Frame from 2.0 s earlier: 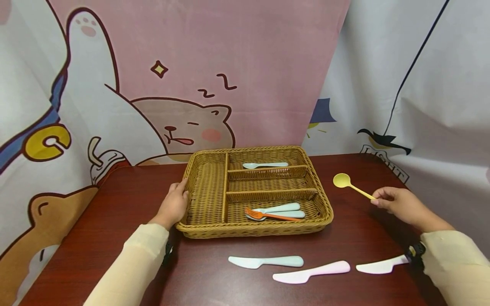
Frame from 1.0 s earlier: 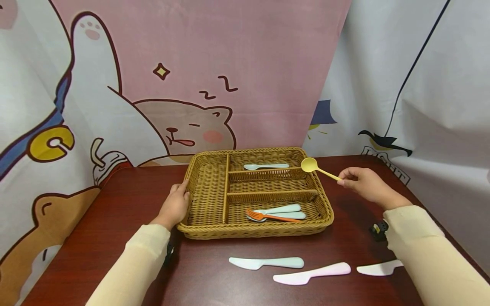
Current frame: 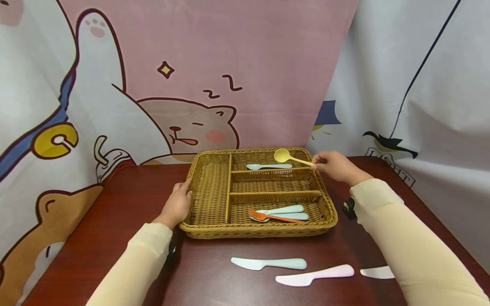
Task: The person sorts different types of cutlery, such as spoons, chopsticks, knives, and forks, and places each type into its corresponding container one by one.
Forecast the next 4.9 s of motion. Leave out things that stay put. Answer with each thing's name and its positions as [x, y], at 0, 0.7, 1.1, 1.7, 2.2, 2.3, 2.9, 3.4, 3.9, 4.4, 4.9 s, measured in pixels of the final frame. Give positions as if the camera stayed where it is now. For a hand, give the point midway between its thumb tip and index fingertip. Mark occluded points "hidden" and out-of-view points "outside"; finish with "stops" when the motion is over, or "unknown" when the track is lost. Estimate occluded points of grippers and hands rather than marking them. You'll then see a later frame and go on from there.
yellow spoon: [295, 160] [278, 155] [269, 155] [265, 160] [264, 165] stops
right hand: [318, 167] [300, 160] [291, 160] [286, 164] [285, 167] [284, 168] [284, 168] [284, 165] [284, 159] [280, 164] [287, 180]

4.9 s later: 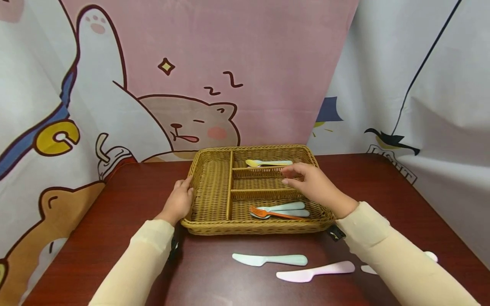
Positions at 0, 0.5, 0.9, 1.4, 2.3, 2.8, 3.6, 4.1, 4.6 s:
right hand: [287, 177] [291, 198] [285, 218] [275, 240] [276, 260] [279, 261] [282, 262] [283, 264] [279, 259]

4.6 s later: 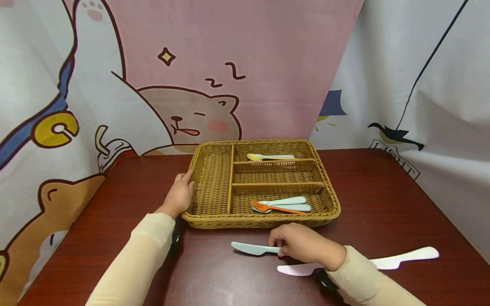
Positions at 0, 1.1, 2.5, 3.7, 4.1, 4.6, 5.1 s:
mint green knife: [269, 249] [232, 207] [208, 168] [203, 178] [202, 184] [200, 187] [198, 191]
right hand: [280, 254] [242, 216] [211, 172] [206, 180] [205, 186] [204, 190] [204, 194]

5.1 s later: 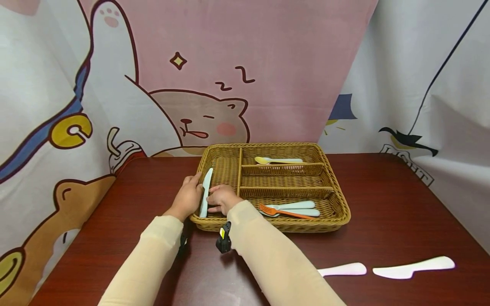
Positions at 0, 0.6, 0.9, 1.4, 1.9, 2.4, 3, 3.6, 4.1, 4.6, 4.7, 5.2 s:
right hand: [212, 196] [214, 185] [216, 178] [222, 173] [235, 177] [257, 194] [274, 227] [297, 247] [312, 255] [326, 262] [329, 263] [337, 272]

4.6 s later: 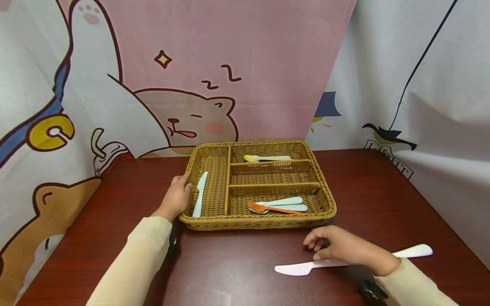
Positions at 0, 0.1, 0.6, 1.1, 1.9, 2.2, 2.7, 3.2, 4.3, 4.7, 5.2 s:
pink knife: [314, 265] [314, 265] [314, 265] [315, 264] [313, 264] [305, 249] [294, 231] [284, 208] [247, 177] [233, 173] [220, 171]
right hand: [314, 255] [316, 256] [325, 264] [325, 266] [323, 267] [316, 254] [306, 238] [294, 217] [253, 186] [238, 180] [224, 176]

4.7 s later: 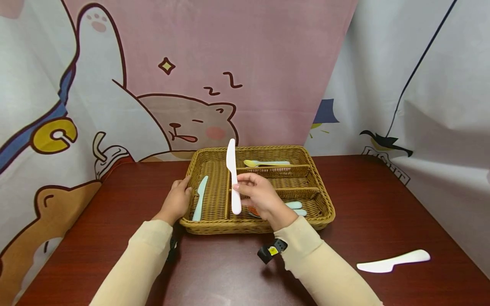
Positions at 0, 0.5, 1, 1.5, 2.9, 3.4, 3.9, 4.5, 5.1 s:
pink knife: [234, 177] [221, 175] [210, 174] [205, 179] [199, 193] [197, 197] stops
right hand: [239, 184] [225, 179] [212, 177] [207, 182] [202, 196] [201, 195] [202, 184] [216, 170] [246, 166]

